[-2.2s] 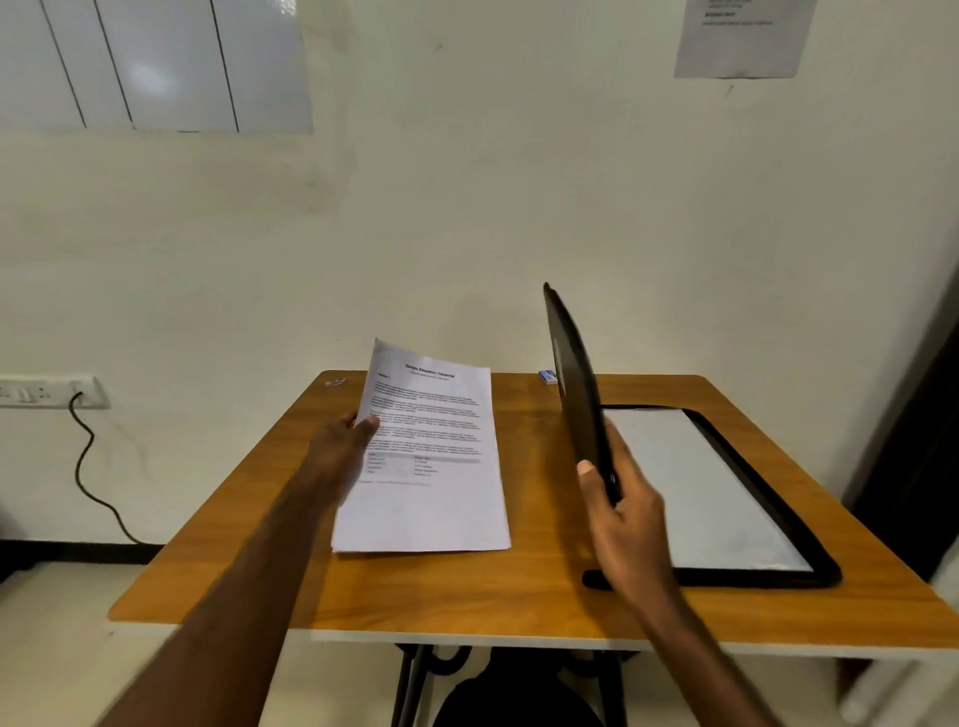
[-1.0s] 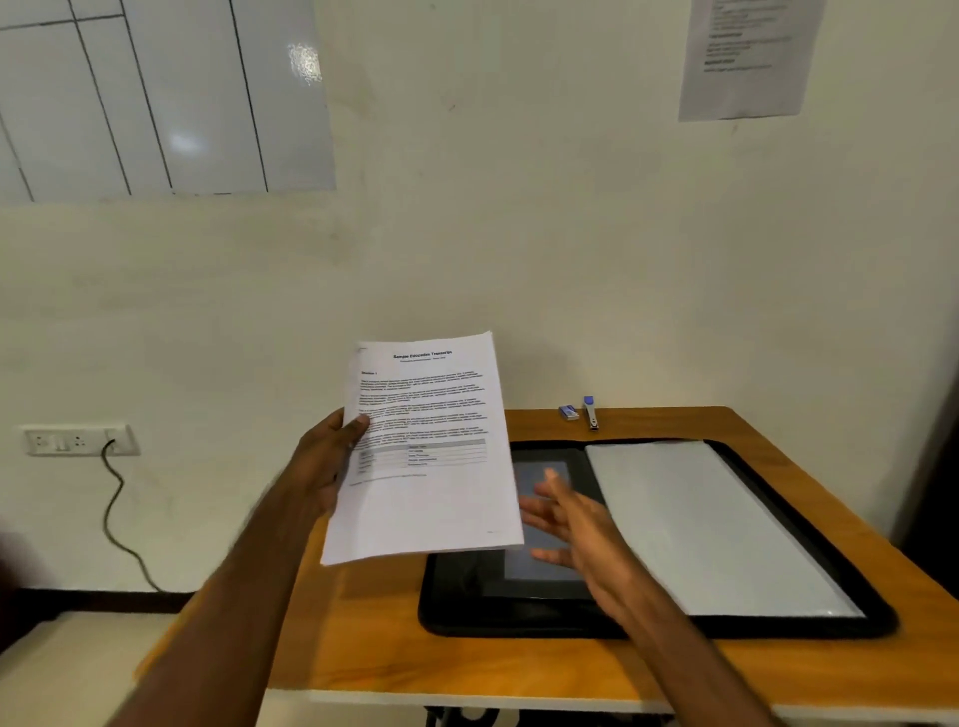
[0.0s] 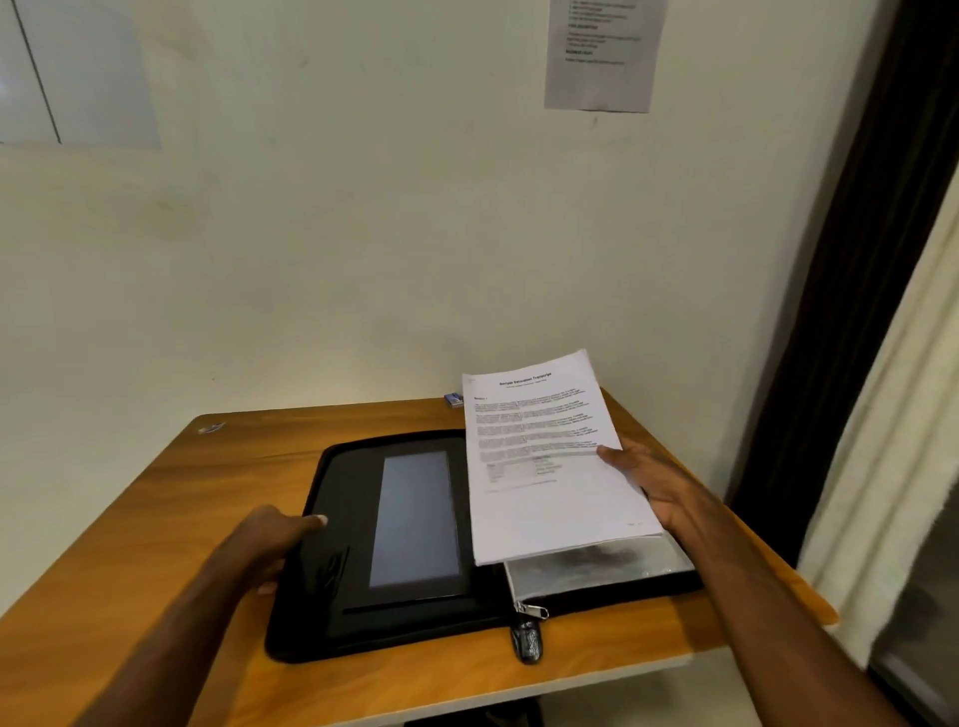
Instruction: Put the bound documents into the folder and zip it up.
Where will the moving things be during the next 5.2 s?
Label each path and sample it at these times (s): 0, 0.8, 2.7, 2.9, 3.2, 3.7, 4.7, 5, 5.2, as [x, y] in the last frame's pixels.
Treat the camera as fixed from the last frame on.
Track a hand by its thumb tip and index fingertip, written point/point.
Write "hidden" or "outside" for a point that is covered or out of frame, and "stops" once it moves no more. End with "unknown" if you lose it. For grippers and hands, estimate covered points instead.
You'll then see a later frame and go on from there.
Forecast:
stapled white printed documents: [551, 460] [562, 500] hidden hidden hidden hidden hidden hidden hidden
black zip folder with brown spine: [472, 547] [479, 516] [534, 503] [548, 510] [548, 510] [541, 510] [537, 511] [532, 510] [536, 496]
left hand: [316, 526]/[295, 557] [317, 480]/[313, 495] [654, 513]/[630, 478] [543, 482]/[549, 479] [425, 595]/[427, 589] [443, 617]/[438, 617] [422, 550]/[423, 533] [488, 498]/[450, 498] [497, 482]/[457, 500]
right hand: [595, 457]/[582, 445] [603, 481]/[603, 471] outside [488, 640]/[500, 627] [451, 624]/[468, 587] [449, 648]/[458, 652] [664, 599]/[661, 597] stops

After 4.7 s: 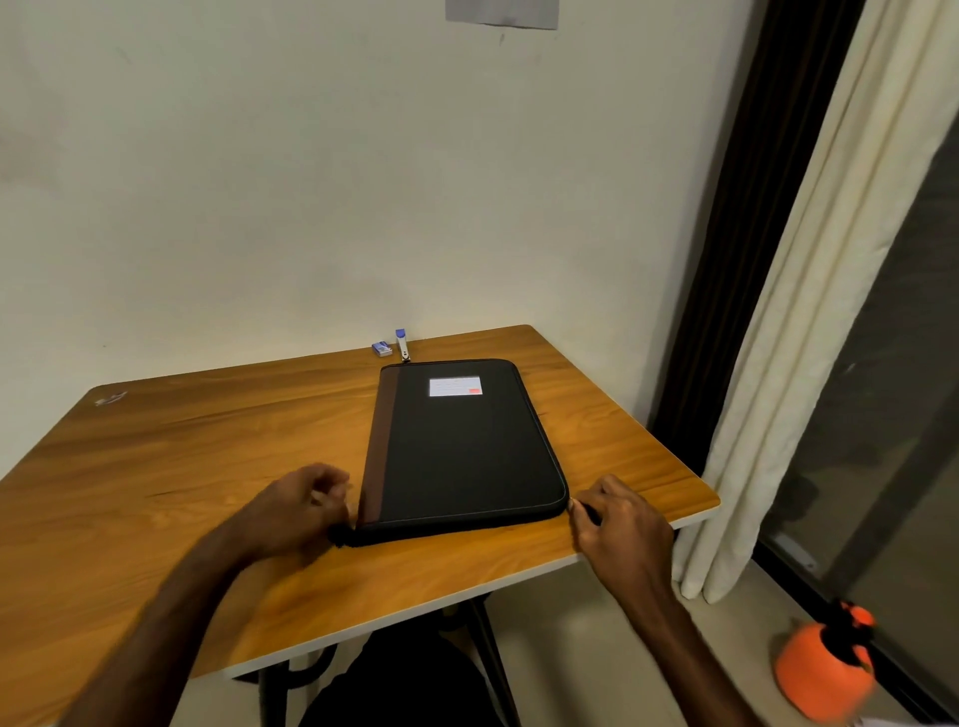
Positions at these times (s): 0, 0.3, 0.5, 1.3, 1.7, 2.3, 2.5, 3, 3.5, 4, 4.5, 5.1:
black zip folder with brown spine: [460, 444] [457, 444] [461, 431] [412, 371] [415, 374] [422, 380] [423, 378] [437, 372] [438, 368] [438, 365] [439, 367] [439, 359]
left hand: [345, 492]/[347, 477] [411, 436]/[376, 442] [418, 420]/[384, 443] [362, 436]/[349, 404] [355, 439]/[351, 406] [362, 445]/[361, 408] [359, 443]/[360, 406] [339, 271]/[341, 250] [334, 264]/[339, 246] [334, 261]/[339, 242] [338, 264]/[341, 247] [367, 415]/[363, 381]
right hand: [576, 506]/[573, 505] [574, 500]/[571, 501] [575, 500]/[573, 504] [544, 464]/[538, 469] [569, 454]/[555, 416] [566, 277]/[568, 268] [583, 220]/[577, 206] [588, 160]/[570, 153] [499, 98]/[466, 116] [391, 110]/[354, 112] [333, 127]/[296, 127] [578, 349]/[563, 345]

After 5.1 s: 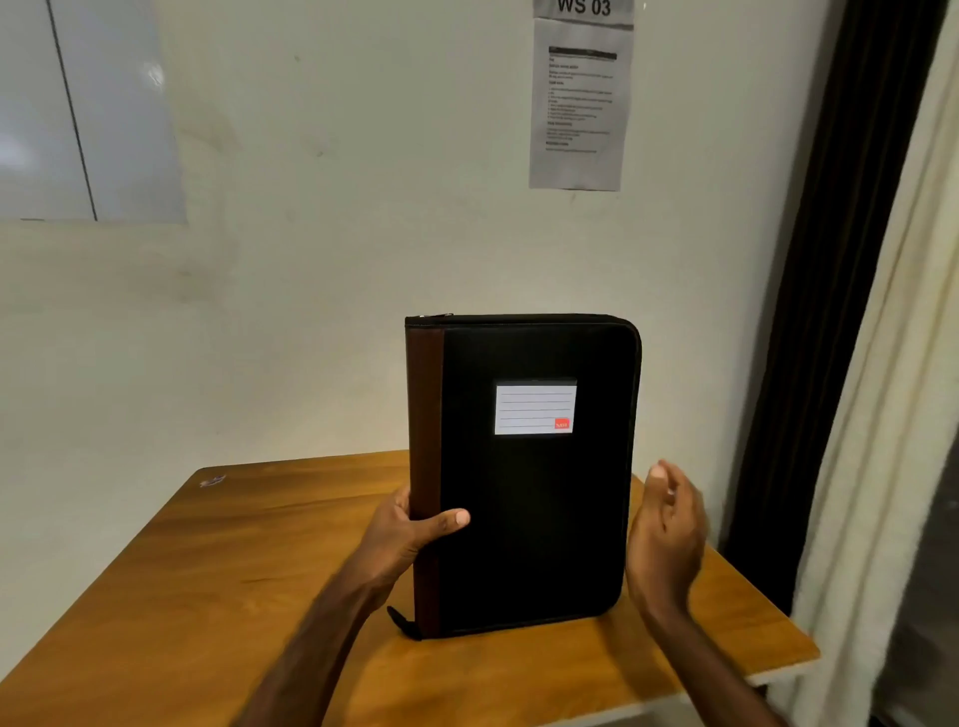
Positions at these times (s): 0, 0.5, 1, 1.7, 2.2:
black zip folder with brown spine: [521, 472] [517, 471] [535, 470] [607, 497] [580, 490]
left hand: [461, 524]/[455, 489] [472, 586]/[458, 546] [491, 554]/[474, 520] [566, 587]/[532, 526] [567, 561]/[534, 540]
right hand: [662, 477]/[643, 469] [611, 537]/[582, 536] [631, 514]/[611, 549] [694, 502]/[693, 539] [652, 488]/[659, 508]

